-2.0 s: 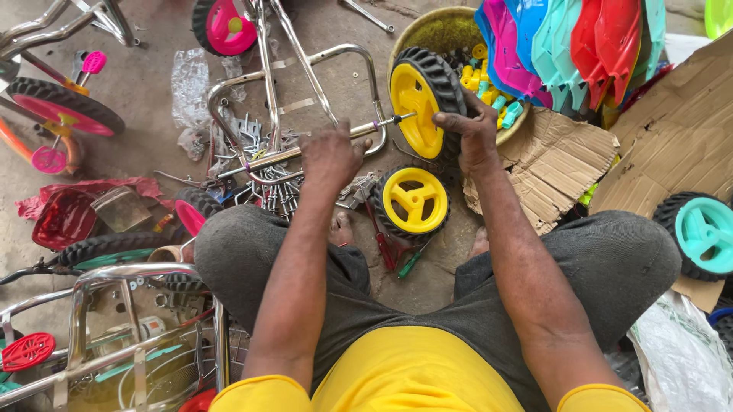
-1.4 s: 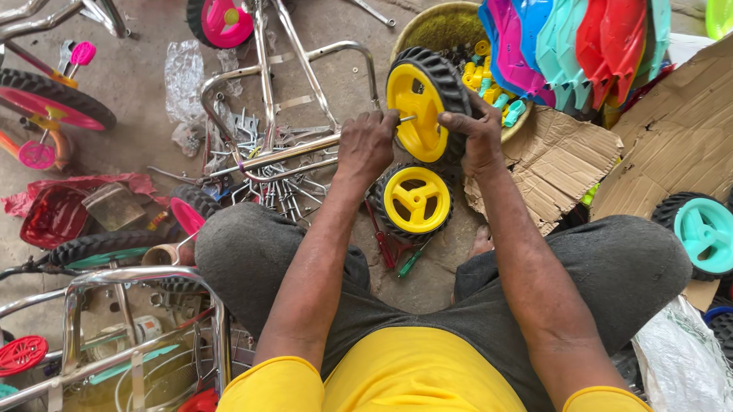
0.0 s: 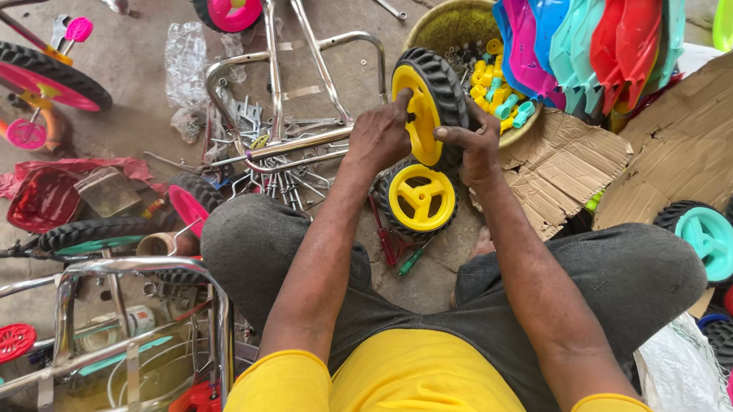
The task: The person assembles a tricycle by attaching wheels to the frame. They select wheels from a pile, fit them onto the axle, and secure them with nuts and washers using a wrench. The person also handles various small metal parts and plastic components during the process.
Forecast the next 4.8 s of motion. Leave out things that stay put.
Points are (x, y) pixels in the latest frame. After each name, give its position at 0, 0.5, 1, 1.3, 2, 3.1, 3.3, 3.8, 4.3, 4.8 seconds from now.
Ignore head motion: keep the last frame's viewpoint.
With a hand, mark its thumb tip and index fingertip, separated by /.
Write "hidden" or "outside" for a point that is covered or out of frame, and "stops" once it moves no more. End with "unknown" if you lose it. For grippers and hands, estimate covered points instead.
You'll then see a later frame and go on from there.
yellow wheel with black tyre: (428, 108) (427, 108) (419, 101) (421, 105) (420, 103) (414, 102) (414, 101) (415, 99) (409, 106) (398, 119)
yellow wheel with black tyre: (418, 199) (418, 199) (418, 199) (417, 195) (402, 234) stops
chrome tricycle frame with axle: (297, 94) (297, 91) (301, 83) (308, 81) (307, 82) (306, 73) (303, 75) (294, 83) (294, 86) (291, 98)
left hand: (404, 124)/(405, 88) (408, 126)/(409, 85) (387, 112)/(393, 90) (395, 107)/(392, 96) (402, 94)/(391, 103) (393, 111)/(387, 107) (394, 110)/(387, 110) (391, 108)/(388, 110) (391, 111)/(383, 117) (338, 106)/(332, 96)
right hand: (440, 135)/(441, 94) (426, 130)/(432, 94) (445, 157)/(454, 145) (423, 189)/(441, 162) (425, 175)/(427, 167) (441, 95)/(431, 88) (426, 94)/(418, 82) (433, 95)/(425, 93) (427, 98)/(417, 95) (414, 115)/(409, 106)

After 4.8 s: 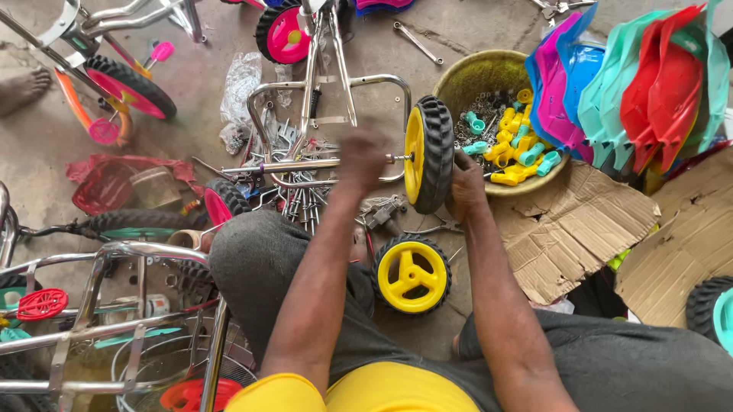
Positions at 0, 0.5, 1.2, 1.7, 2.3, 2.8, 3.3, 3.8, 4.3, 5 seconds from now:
yellow wheel with black tyre: (428, 154) (433, 144) (439, 140) (436, 143) (426, 146) (402, 152) (403, 152) (420, 152) (440, 156) (439, 165)
chrome tricycle frame with axle: (329, 120) (334, 113) (340, 106) (336, 109) (327, 107) (318, 114) (318, 109) (344, 107) stops
left hand: (371, 134)/(367, 124) (213, 144)/(222, 164) (232, 155)/(256, 147) (229, 162)/(257, 158) (215, 152)/(237, 147) (207, 148)/(212, 151) (208, 146)/(216, 143) (463, 168)/(464, 127) (466, 140)/(462, 110) (468, 127)/(458, 108)
right hand: (444, 153)/(442, 143) (445, 147)/(441, 140) (458, 137)/(452, 131) (455, 139)/(450, 131) (439, 146)/(434, 146) (422, 161)/(416, 149) (424, 164)/(419, 151) (443, 179)/(442, 163) (446, 209)/(447, 204) (435, 207)/(441, 199)

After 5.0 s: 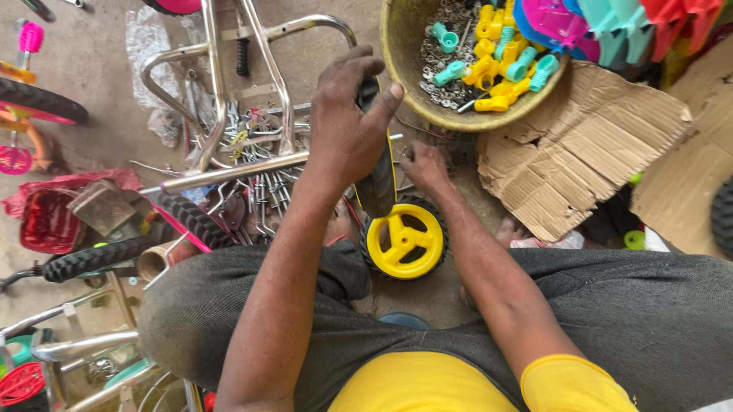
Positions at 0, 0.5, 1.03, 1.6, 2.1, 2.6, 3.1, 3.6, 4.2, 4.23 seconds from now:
yellow wheel with black tyre: (373, 147) (380, 145) (383, 148) (382, 149) (381, 147) (366, 127) (371, 123) (376, 128) stops
left hand: (394, 89)/(376, 64) (399, 85)/(383, 63) (401, 87)/(386, 65) (400, 87)/(386, 66) (396, 90)/(382, 68) (413, 83)/(411, 83) (408, 105)/(400, 92) (416, 108)/(407, 102) (406, 107)/(403, 105) (406, 108)/(403, 106)
right hand: (402, 160)/(406, 148) (416, 103)/(410, 95) (399, 106)/(393, 106) (396, 111)/(389, 112) (400, 116)/(388, 116) (403, 125)/(399, 116) (396, 137)/(399, 117) (403, 139)/(398, 141) (409, 147)/(416, 138) (409, 149)/(416, 139)

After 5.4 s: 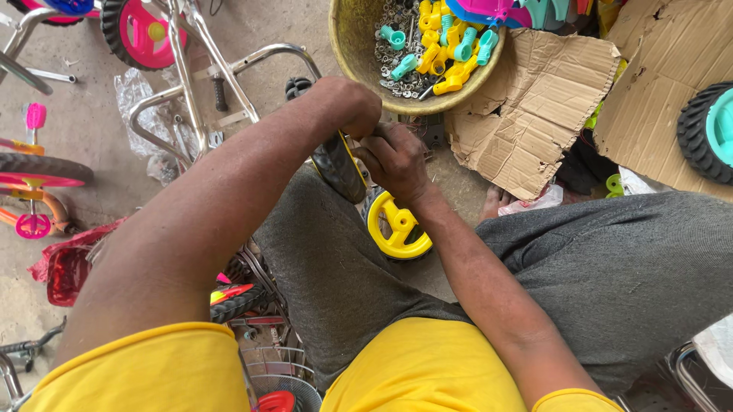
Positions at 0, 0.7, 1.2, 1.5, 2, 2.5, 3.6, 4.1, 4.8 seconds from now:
yellow wheel with black tyre: (330, 144) (337, 149) (315, 133) (316, 146) (324, 159) (311, 152) stops
left hand: (355, 132)/(355, 128) (359, 147)/(358, 133) (374, 149)/(368, 147) (372, 162)/(362, 150) (375, 190)/(371, 182) (356, 166)/(345, 154) (366, 160)/(365, 158) (362, 162)/(354, 154) (367, 173)/(352, 164)
right hand: (356, 146)/(364, 138) (382, 115)/(369, 117) (364, 138)/(357, 132) (356, 147)/(351, 147) (352, 152)/(346, 151) (338, 145)/(332, 140) (334, 142)/(332, 138) (331, 144)/(326, 141) (331, 147)/(327, 143)

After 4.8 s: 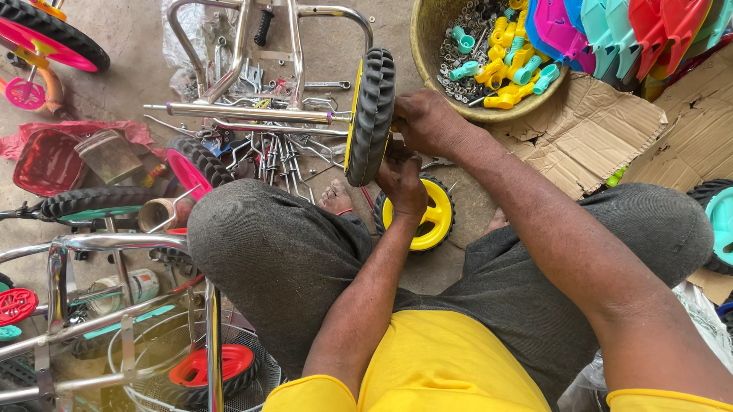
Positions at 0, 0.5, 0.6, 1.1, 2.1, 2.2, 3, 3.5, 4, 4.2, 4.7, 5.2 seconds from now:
yellow wheel with black tyre: (370, 117) (365, 114) (364, 121) (364, 124) (364, 127) (363, 122) (368, 123) (368, 122) (361, 130) (363, 134) (354, 132) (353, 129)
left hand: (415, 159)/(404, 145) (408, 151)/(398, 144) (408, 149)/(400, 139) (406, 152)/(386, 134) (402, 160)/(393, 158) (402, 161)/(394, 154) (397, 154)/(400, 147) (416, 152)/(414, 146) (393, 148)/(389, 135) (386, 145)/(393, 133) (373, 142)/(382, 131) (377, 141)/(378, 133)
right hand: (393, 122)/(392, 117) (393, 123)/(389, 119) (393, 123)/(387, 117) (390, 125)/(388, 121) (385, 135)/(385, 124) (388, 135)/(388, 123) (386, 139)/(383, 124) (402, 129)/(398, 124) (381, 141)/(376, 131) (390, 141)/(385, 134) (380, 131)/(383, 139) (380, 131)/(374, 132)

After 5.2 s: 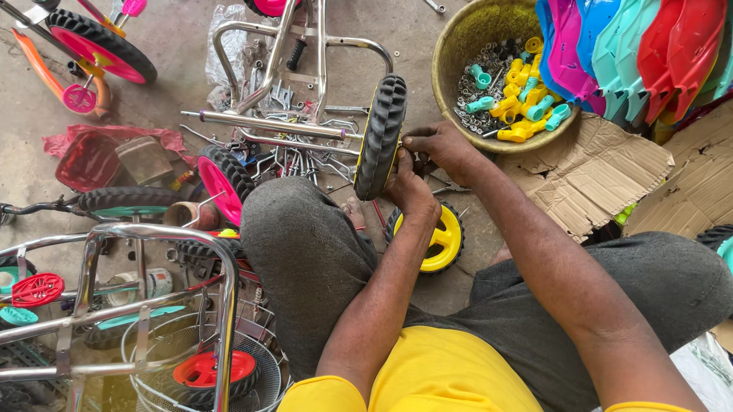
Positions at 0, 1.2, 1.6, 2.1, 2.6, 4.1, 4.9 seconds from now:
yellow wheel with black tyre: (380, 137) (390, 143) (392, 145) (394, 143) (394, 143) (421, 145) (421, 145)
white woven sack: (703, 375) (703, 375) (703, 375) (703, 375) (703, 375) outside outside
left hand: (402, 150)/(403, 143) (410, 149)/(408, 143) (410, 151)/(418, 144) (413, 148)/(419, 146) (420, 159)/(418, 146) outside (659, 325)/(659, 322)
right hand: (406, 141)/(400, 142) (422, 149)/(419, 145) (422, 155)/(421, 153) (425, 150)/(420, 144) (427, 151)/(419, 147) (613, 351)/(615, 349) (637, 365)/(639, 363)

